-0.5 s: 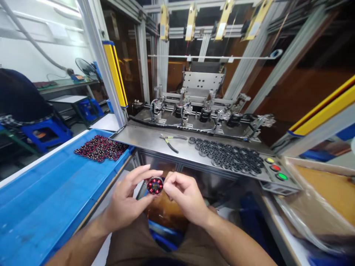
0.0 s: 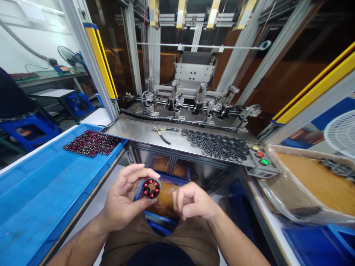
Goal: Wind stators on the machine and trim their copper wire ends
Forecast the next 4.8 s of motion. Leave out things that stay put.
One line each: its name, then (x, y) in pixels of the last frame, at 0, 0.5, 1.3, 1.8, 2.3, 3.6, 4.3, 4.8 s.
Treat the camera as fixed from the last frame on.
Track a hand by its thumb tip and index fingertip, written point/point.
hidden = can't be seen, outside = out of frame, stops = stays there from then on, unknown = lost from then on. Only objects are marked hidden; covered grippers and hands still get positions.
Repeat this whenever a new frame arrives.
stator with red copper windings: (151, 188) (158, 187) (161, 195) (157, 192) (158, 196) (155, 203) (151, 202) (150, 202)
left hand: (153, 198)/(143, 167) (158, 195)/(150, 169) (159, 207)/(158, 175) (158, 205)/(151, 175) (157, 206)/(156, 180) (158, 213)/(157, 194) stops
right hand: (179, 218)/(179, 211) (155, 212)/(157, 207) (172, 193)/(173, 205) (172, 216)/(178, 214) (171, 194)/(177, 203) (169, 189)/(168, 198) (163, 202)/(163, 204) (166, 206)/(161, 199)

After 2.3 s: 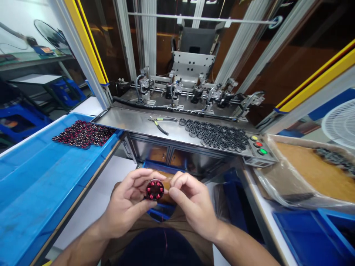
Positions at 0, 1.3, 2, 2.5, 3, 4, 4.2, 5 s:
stator with red copper windings: (155, 190) (153, 196) (148, 196) (147, 197) (148, 197) (155, 200) (154, 199) (155, 188)
left hand: (155, 199)/(153, 173) (156, 205)/(154, 187) (154, 203)/(151, 184) (153, 206)/(153, 186) (155, 206)/(154, 185) (164, 217)/(160, 188) (162, 209)/(153, 189) (145, 198)/(157, 182)
right hand: (170, 187)/(176, 195) (167, 181)/(166, 191) (161, 195)/(161, 198) (164, 199)/(159, 193) (164, 210)/(162, 202) (172, 212)/(167, 209) (171, 205)/(165, 202) (169, 190)/(164, 196)

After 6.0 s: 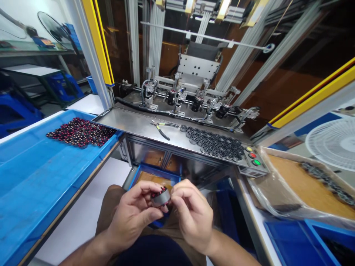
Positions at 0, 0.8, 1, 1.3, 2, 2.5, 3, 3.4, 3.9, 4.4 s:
stator with red copper windings: (161, 197) (163, 202) (163, 202) (164, 200) (163, 199) (158, 187) (159, 200) (159, 199) (161, 195) (160, 188)
left hand: (158, 213)/(160, 191) (159, 216)/(155, 192) (151, 207)/(162, 190) (163, 203)/(170, 197) (145, 219)/(152, 184) (154, 207)/(159, 184) (155, 185)/(168, 201) (144, 176)/(161, 186) (149, 196)/(154, 176) (160, 204)/(157, 180)
right hand: (175, 195)/(172, 203) (175, 190)/(173, 201) (176, 201)/(172, 203) (180, 209)/(181, 201) (178, 196)/(173, 202) (176, 190)/(169, 194) (172, 191)/(168, 198) (173, 187)/(170, 195) (176, 182)/(174, 192) (178, 181)/(176, 191)

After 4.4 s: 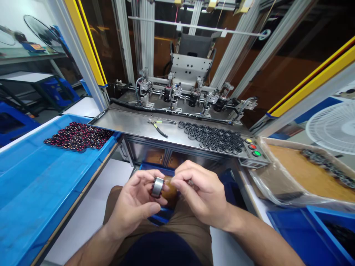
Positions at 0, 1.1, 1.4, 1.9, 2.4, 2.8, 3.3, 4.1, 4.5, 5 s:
stator with red copper windings: (158, 187) (160, 189) (164, 193) (163, 189) (162, 192) (156, 207) (140, 204) (111, 181) (120, 184) (147, 185)
green and black wire cutters: (158, 126) (158, 126) (158, 126) (158, 126) (158, 126) (158, 126) (158, 126) (156, 125) (172, 123) (171, 213)
left hand: (158, 203)/(154, 178) (158, 203)/(157, 185) (162, 208)/(159, 176) (163, 200)/(165, 179) (157, 200)/(168, 182) (150, 215)/(163, 200) (139, 215)/(145, 196) (109, 182)/(110, 175) (120, 187)/(122, 172) (150, 191)/(148, 173)
right hand: (175, 179)/(174, 188) (174, 190)/(154, 198) (164, 201)/(166, 181) (173, 194)/(173, 200) (175, 198)/(178, 196) (185, 186)/(182, 192) (162, 203)/(160, 205) (156, 131)/(158, 122) (173, 124)/(166, 126) (167, 234)/(164, 195)

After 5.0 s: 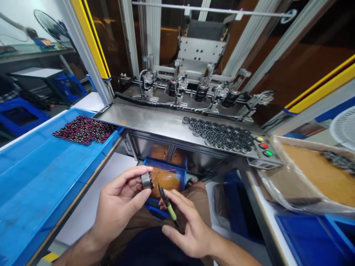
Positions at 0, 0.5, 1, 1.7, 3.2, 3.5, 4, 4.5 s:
stator with red copper windings: (147, 181) (143, 183) (140, 186) (141, 189) stops
green and black wire cutters: (171, 211) (163, 210) (164, 212) (162, 211) (173, 219) (168, 221) (164, 216) (165, 216)
left hand: (149, 187)/(147, 169) (145, 190)/(143, 172) (138, 189)/(139, 179) (138, 197)/(140, 186) (138, 195)/(143, 188) (133, 197)/(131, 189) (133, 198)/(133, 189) (132, 200)/(131, 189)
right hand: (166, 231)/(164, 192) (163, 227)/(154, 194) (169, 226)/(157, 194) (168, 225)/(153, 195) (181, 250)/(165, 204) (178, 259)/(163, 207) (174, 254)/(159, 203) (176, 251)/(158, 202)

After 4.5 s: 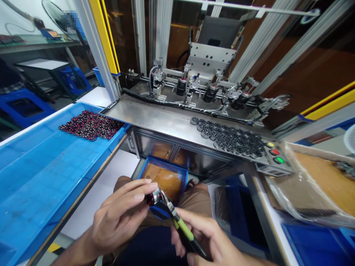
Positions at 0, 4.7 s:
green and black wire cutters: (180, 223) (158, 118)
left hand: (141, 203)/(147, 194) (178, 190)/(178, 186)

